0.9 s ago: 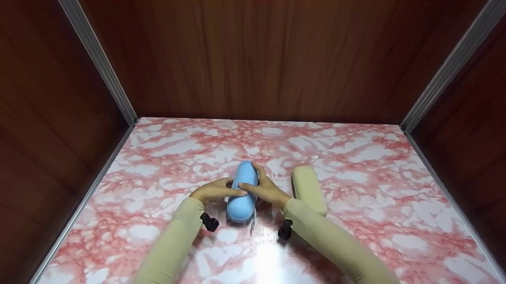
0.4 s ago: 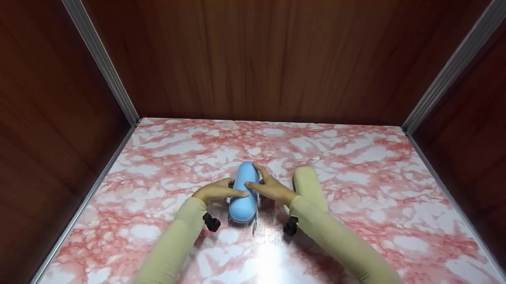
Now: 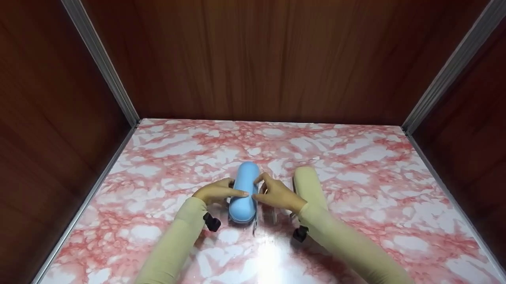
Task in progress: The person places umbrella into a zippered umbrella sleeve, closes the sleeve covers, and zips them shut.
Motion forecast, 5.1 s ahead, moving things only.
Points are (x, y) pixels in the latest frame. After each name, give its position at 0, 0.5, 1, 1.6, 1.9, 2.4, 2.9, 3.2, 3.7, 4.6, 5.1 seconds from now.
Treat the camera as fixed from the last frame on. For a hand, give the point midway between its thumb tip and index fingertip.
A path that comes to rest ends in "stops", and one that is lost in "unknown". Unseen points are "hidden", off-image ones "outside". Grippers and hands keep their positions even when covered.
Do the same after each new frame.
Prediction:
right hand: (257, 188) (247, 211) (237, 212) (235, 212) (235, 214) (236, 216) (237, 216) (237, 217) (240, 219) (246, 220) (251, 219)

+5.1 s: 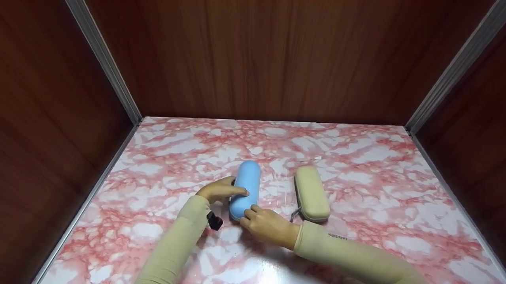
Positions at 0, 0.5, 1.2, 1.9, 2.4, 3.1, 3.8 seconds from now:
left hand: (250, 185) (250, 185) (249, 185) (250, 186) (251, 186) (247, 180) (240, 176)
right hand: (253, 219) (256, 217) (262, 211) (263, 209) (264, 209) (285, 197) (304, 184)

